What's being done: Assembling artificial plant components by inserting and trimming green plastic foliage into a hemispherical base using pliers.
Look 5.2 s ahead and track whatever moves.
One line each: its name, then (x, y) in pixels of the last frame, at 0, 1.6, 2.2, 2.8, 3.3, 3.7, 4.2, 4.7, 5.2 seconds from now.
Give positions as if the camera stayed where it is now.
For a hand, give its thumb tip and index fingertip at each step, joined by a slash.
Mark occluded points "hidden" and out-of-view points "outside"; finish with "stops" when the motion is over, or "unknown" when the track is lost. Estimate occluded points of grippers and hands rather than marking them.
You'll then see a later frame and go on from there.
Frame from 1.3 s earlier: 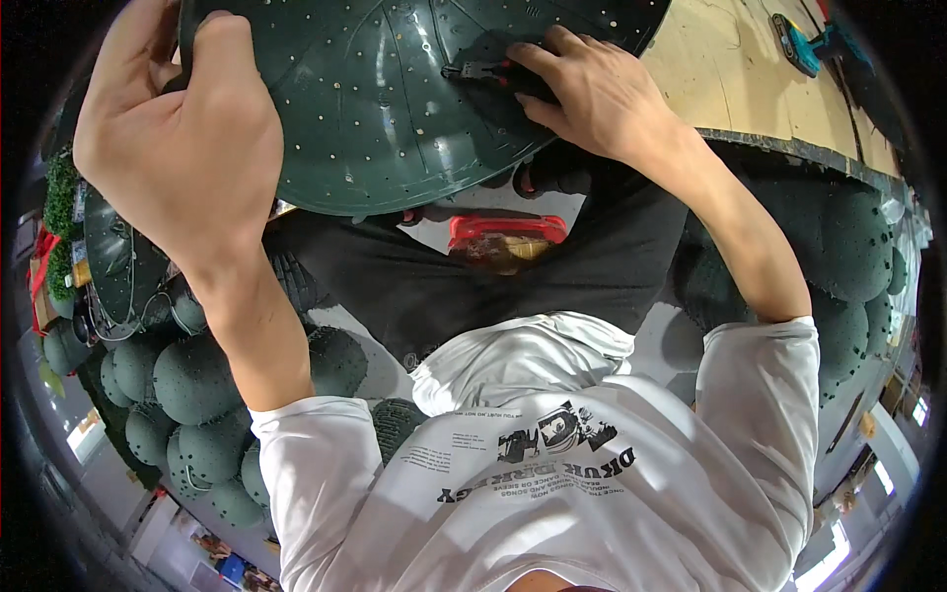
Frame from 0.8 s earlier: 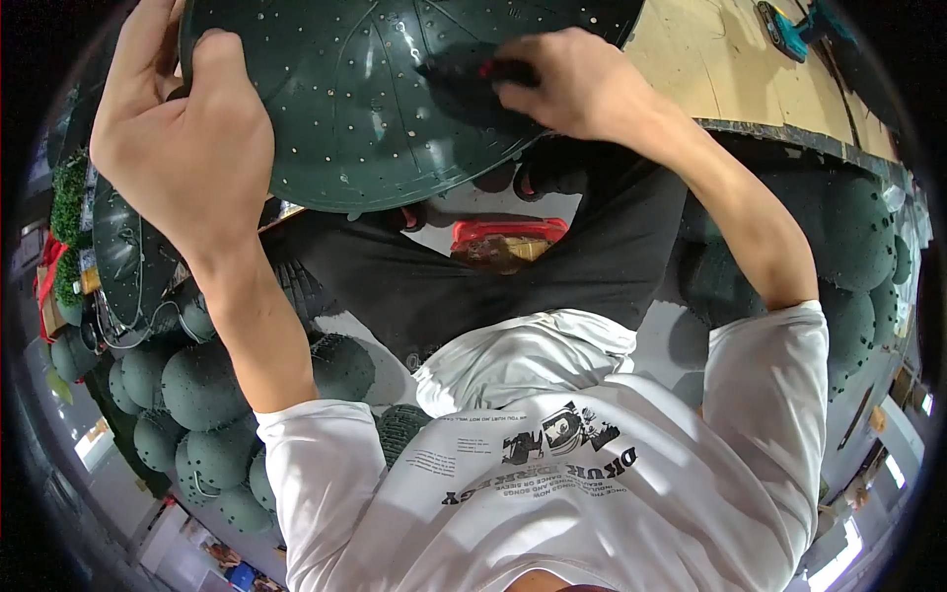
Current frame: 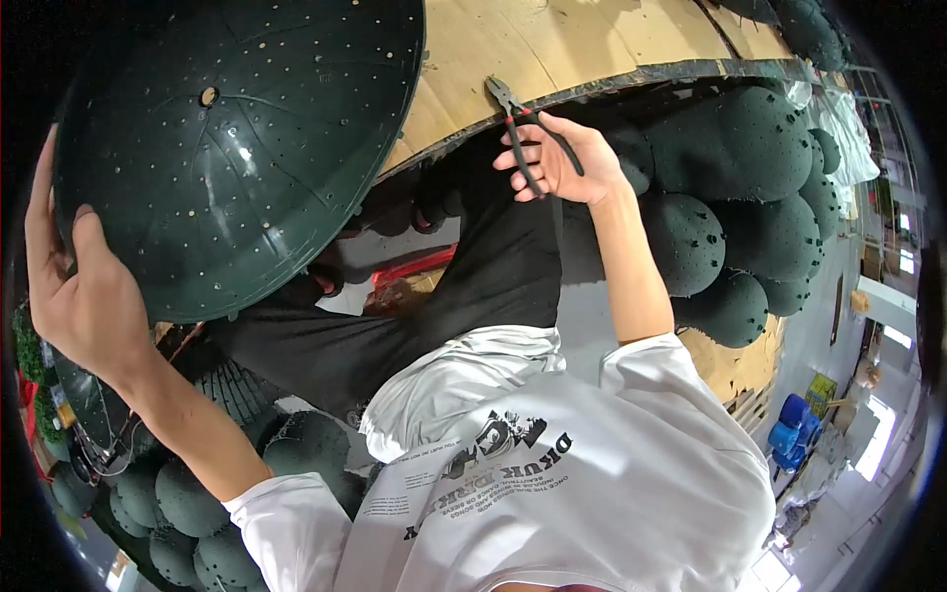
dark green perforated plastic hemisphere: (229, 141) (195, 193) (215, 195) (229, 191) (229, 191) (229, 190) (225, 193) (217, 184) (222, 177)
black and red cutting pliers: (524, 126) (364, 148) (356, 156) (357, 154) (350, 149) (362, 150) (360, 145) (358, 153) (352, 146)
right hand: (546, 111)/(507, 139) (393, 171)/(373, 122) (385, 179)/(363, 129) (374, 180)/(370, 142) (359, 161)/(373, 139) (373, 162)/(377, 129) (378, 157)/(367, 125) (372, 171)/(368, 142) (363, 161)/(376, 149)

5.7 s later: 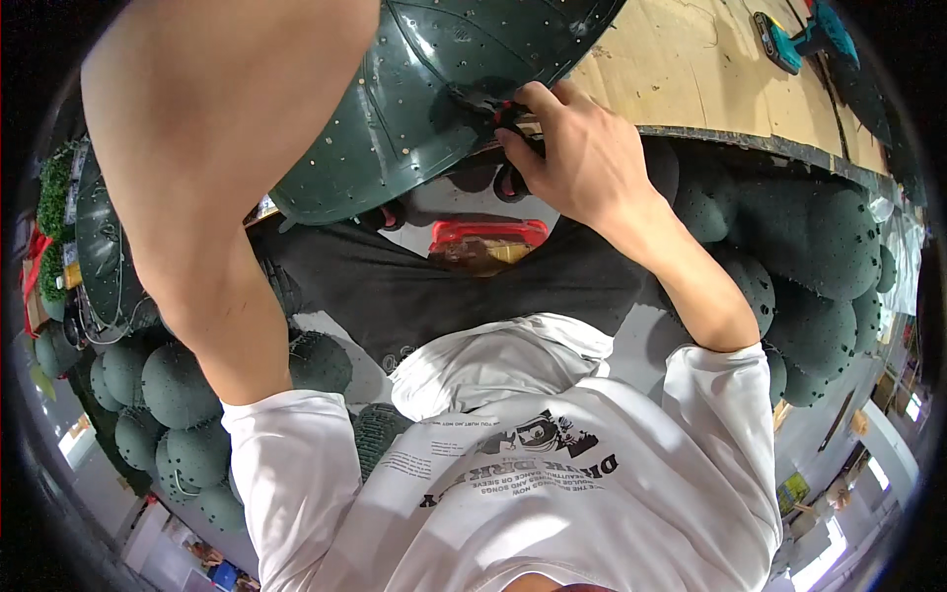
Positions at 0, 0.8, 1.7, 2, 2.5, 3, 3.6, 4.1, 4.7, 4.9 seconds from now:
dark green perforated plastic hemisphere: (411, 74) (411, 82) (398, 88) (403, 87) (393, 78) (392, 84) (390, 84) (391, 83) (398, 78) (398, 79)

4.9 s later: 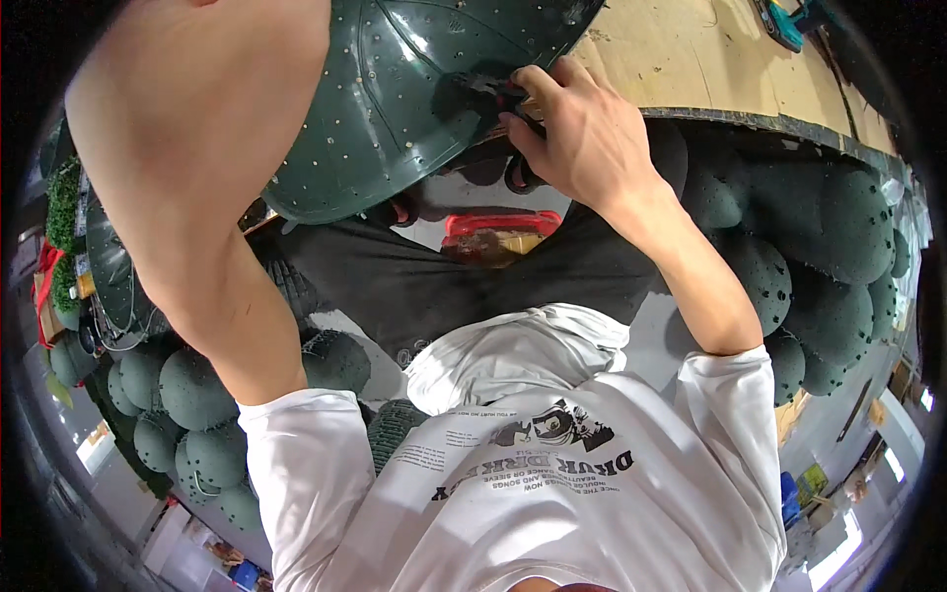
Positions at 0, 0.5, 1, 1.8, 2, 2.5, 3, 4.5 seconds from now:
dark green perforated plastic hemisphere: (388, 74) (398, 69) (332, 34) outside outside outside (323, 76) (365, 100)
black and red cutting pliers: (507, 92) (536, 70) (510, 73) (570, 71) (574, 70) (586, 78) (590, 144) (479, 86)
right hand: (515, 117)/(523, 84) (532, 96)/(548, 73) (519, 97)/(529, 67) (574, 99)/(589, 69) (577, 97)/(594, 72) (590, 105)/(607, 74) (605, 187)/(623, 130) (506, 108)/(491, 63)

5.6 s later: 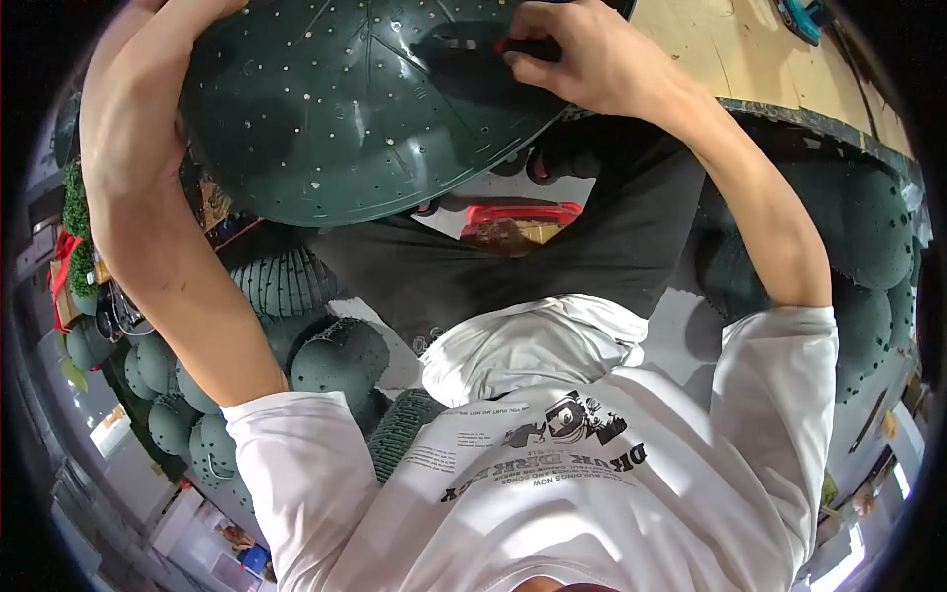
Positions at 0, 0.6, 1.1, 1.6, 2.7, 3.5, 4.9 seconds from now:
dark green perforated plastic hemisphere: hidden hidden (374, 89) (374, 94) (378, 73) hidden (394, 89)
black and red cutting pliers: (500, 46) (492, 66) (493, 62) (487, 64) (609, 8) (703, 138) (493, 64)
right hand: (517, 63)/(531, 35) (519, 86)/(505, 42) (526, 86)/(509, 39) (521, 82)/(503, 38) (620, 24)/(633, 15) (731, 130)/(678, 123) (516, 75)/(493, 44)

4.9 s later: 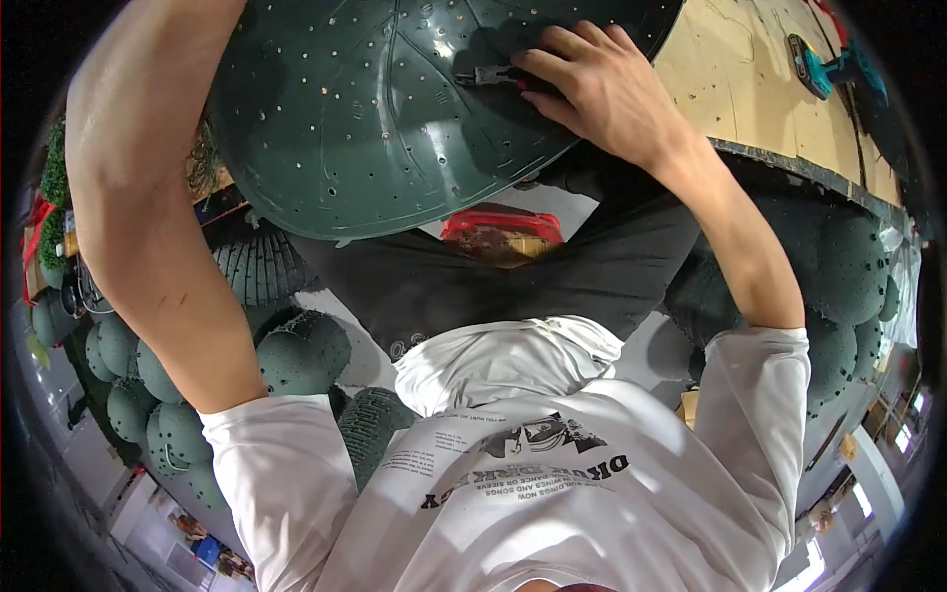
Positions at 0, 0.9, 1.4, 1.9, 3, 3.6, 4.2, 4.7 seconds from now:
dark green perforated plastic hemisphere: (411, 86) (398, 88) (402, 86) (409, 83) (406, 79) (409, 64) (398, 63) (406, 25)
black and red cutting pliers: (513, 75) (513, 32) (514, 74) (514, 79) (519, 82) (591, 89) (582, 87) (634, 142)
left hand: (193, 18)/outside (162, 35)/(169, 4) (156, 42)/(160, 13) outside unknown
right hand: (534, 90)/(518, 55) (534, 67)/(527, 35) (542, 96)/(526, 53) (538, 92)/(517, 61) (544, 98)/(529, 65) (595, 108)/(600, 84) (574, 102)/(588, 86) (663, 142)/(618, 124)

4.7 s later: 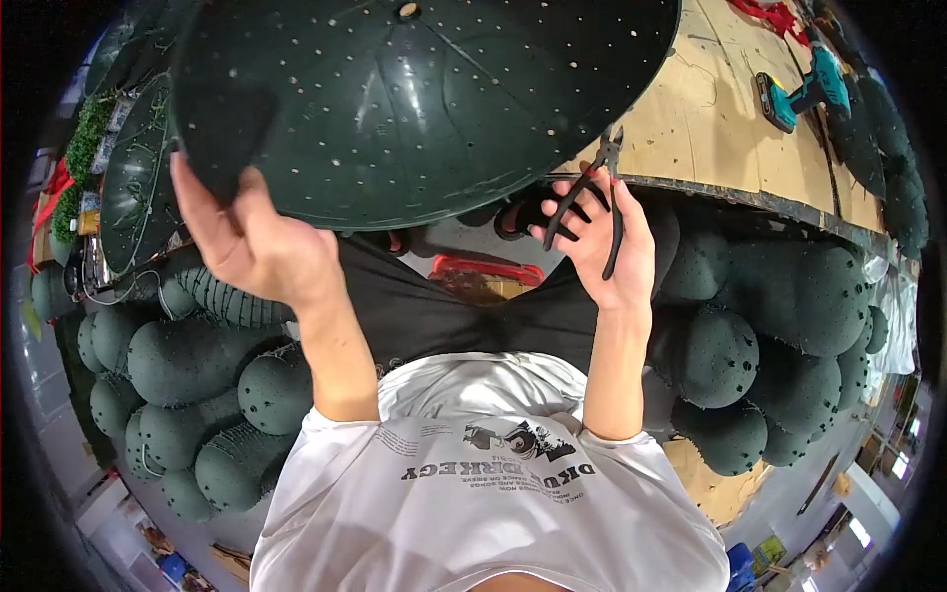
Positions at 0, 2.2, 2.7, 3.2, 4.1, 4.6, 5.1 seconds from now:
dark green perforated plastic hemisphere: (407, 81) hidden hidden (393, 119) (399, 100) (337, 85) hidden
black and red cutting pliers: (596, 186) (486, 149) (489, 149) (488, 150) (617, 183) (614, 196) (579, 204)
right hand: (622, 185)/(583, 171) (495, 181)/(519, 148) (498, 178)/(520, 149) (503, 171)/(516, 150) (647, 185)/(594, 185) (646, 207)/(590, 196) (605, 216)/(557, 203)

